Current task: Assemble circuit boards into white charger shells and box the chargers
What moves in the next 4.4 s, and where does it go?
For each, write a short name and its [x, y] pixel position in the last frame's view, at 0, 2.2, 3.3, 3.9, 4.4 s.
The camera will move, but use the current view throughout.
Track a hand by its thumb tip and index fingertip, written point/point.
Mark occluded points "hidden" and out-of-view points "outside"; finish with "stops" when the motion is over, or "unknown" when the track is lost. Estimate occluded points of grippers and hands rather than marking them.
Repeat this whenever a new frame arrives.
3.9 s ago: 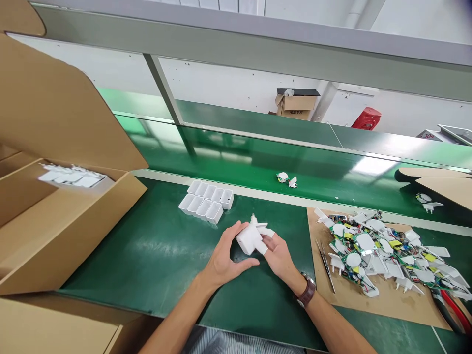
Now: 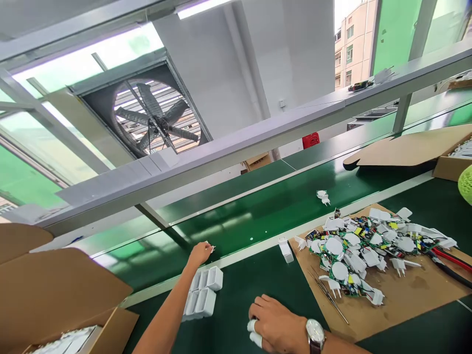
circuit board with white plug cap: [211, 248] hidden [236, 287] [226, 303] [229, 303]
white charger shell: [206, 303] [230, 299] [236, 311] [238, 313] [241, 314]
left hand: [217, 241]/[213, 238] [240, 317]/[226, 280] [247, 326]/[232, 284] [243, 309]/[235, 297] [241, 310]/[237, 296]

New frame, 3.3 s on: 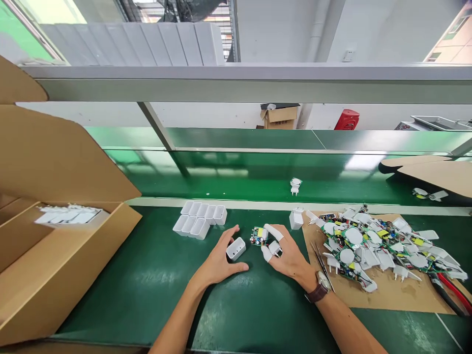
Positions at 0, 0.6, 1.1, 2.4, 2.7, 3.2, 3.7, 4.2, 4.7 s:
circuit board with white plug cap: [263, 239] [250, 250] [249, 251] [243, 254] [242, 244] [246, 240] [242, 246] [253, 229] [254, 235]
white charger shell: [236, 249] [238, 250] [240, 251] [248, 251] [250, 249] [252, 246] [251, 246] [251, 248] [251, 251]
left hand: [246, 264]/[239, 228] [245, 251]/[242, 240] [242, 251]/[243, 240] [251, 255]/[248, 232] [245, 252]/[239, 223] [248, 256]/[230, 219] [242, 250]/[238, 227] [254, 263]/[241, 227] [257, 260]/[250, 237]
right hand: [268, 247]/[264, 226] [256, 262]/[252, 239] [255, 265]/[251, 237] [257, 256]/[247, 243] [256, 256]/[247, 244] [260, 254]/[248, 244] [255, 255]/[250, 244] [257, 245]/[250, 242] [256, 243]/[250, 249]

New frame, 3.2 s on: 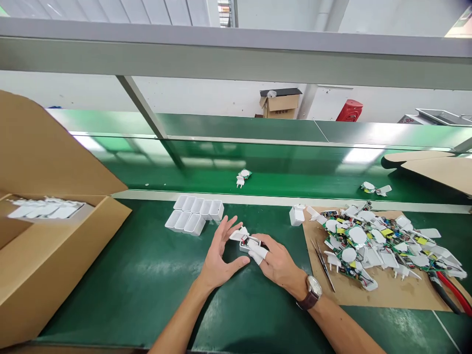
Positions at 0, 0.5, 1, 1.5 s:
circuit board with white plug cap: [245, 238] [241, 244] [252, 226] [253, 233]
left hand: [247, 256]/[228, 216] [241, 248]/[236, 223] [253, 262]/[240, 224] [256, 258]/[249, 235]
right hand: [259, 252]/[247, 243] [254, 253]/[249, 242] [256, 243]/[249, 239] [256, 242]/[249, 247]

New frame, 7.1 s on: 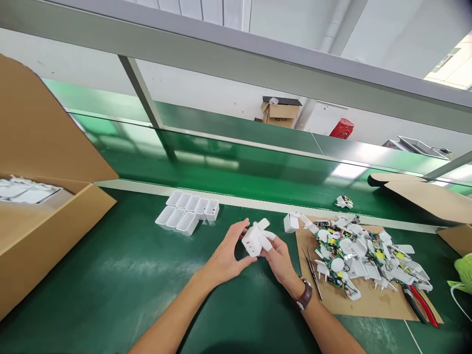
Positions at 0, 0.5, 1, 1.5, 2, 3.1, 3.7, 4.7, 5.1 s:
circuit board with white plug cap: [262, 226] [259, 231] [258, 231] [256, 235] [255, 240] [255, 240] [253, 242] hidden hidden
white charger shell: [253, 242] [257, 244] [256, 245] [259, 243] [254, 245] [252, 244] [251, 244] [285, 221] [285, 223]
circuit board with white plug cap: [344, 202] [344, 202] [344, 202] [344, 202] [344, 202] [344, 202] [344, 202] [344, 202] [246, 183]
left hand: [256, 258]/[248, 220] [253, 252]/[251, 228] [254, 252]/[252, 228] [248, 242]/[252, 231] [247, 238]/[249, 235] [256, 252]/[255, 241] [257, 253]/[253, 244] [291, 230]/[288, 223] [269, 200]/[268, 196]
right hand: [261, 239]/[255, 233] [262, 239]/[250, 236] [262, 240]/[250, 237] [256, 246]/[260, 236] [246, 259]/[256, 226] [246, 260]/[257, 224] [245, 258]/[257, 225] [240, 263]/[241, 255] [242, 263]/[243, 256]

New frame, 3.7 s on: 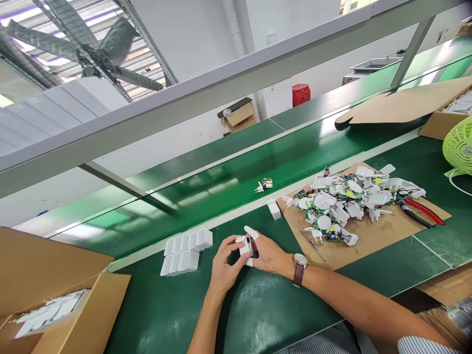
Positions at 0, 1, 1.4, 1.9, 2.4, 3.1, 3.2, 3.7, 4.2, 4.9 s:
white charger shell: [246, 247] [267, 210] stops
circuit board with white plug cap: [264, 184] [264, 184] [251, 194] [252, 240] [232, 254] [224, 253] [223, 252] [224, 251] [198, 253] [194, 249]
white charger shell: [205, 238] [205, 238] [205, 238] [205, 238] [221, 239] [228, 246] [229, 245] [232, 246] stops
left hand: [247, 252]/[243, 246] [270, 215]/[268, 211] [247, 200]/[245, 197] [244, 239]/[245, 234] [216, 246]/[219, 249] [211, 252]/[222, 248] [221, 252]/[224, 253] [234, 258]/[222, 234] [234, 255]/[223, 232] [235, 254]/[225, 233]
right hand: [244, 261]/[243, 228] [243, 267]/[243, 260] [245, 266]/[245, 260] [256, 234]/[251, 222] [256, 250]/[244, 230] [262, 248]/[245, 235] [260, 248]/[245, 234] [259, 245]/[245, 231] [248, 249]/[237, 233] [247, 251]/[232, 234]

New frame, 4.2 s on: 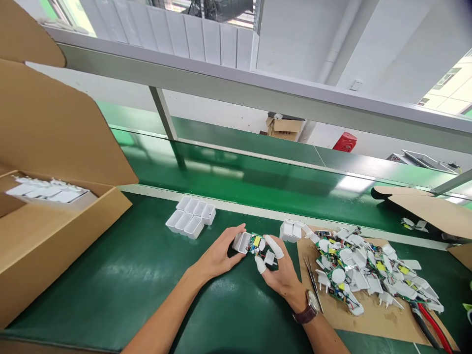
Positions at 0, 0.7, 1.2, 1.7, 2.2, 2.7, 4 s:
circuit board with white plug cap: [260, 245] [257, 245] [257, 245] [257, 244] [256, 245] [256, 245] [250, 238]
white charger shell: [242, 242] [245, 243] [245, 244] [244, 243] [244, 243] [244, 243] [256, 248]
right hand: [263, 257]/[266, 237] [260, 258]/[263, 236] [260, 260]/[262, 237] [259, 259]/[264, 236] [259, 259]/[262, 238] [258, 259]/[262, 237] [258, 254]/[252, 242]

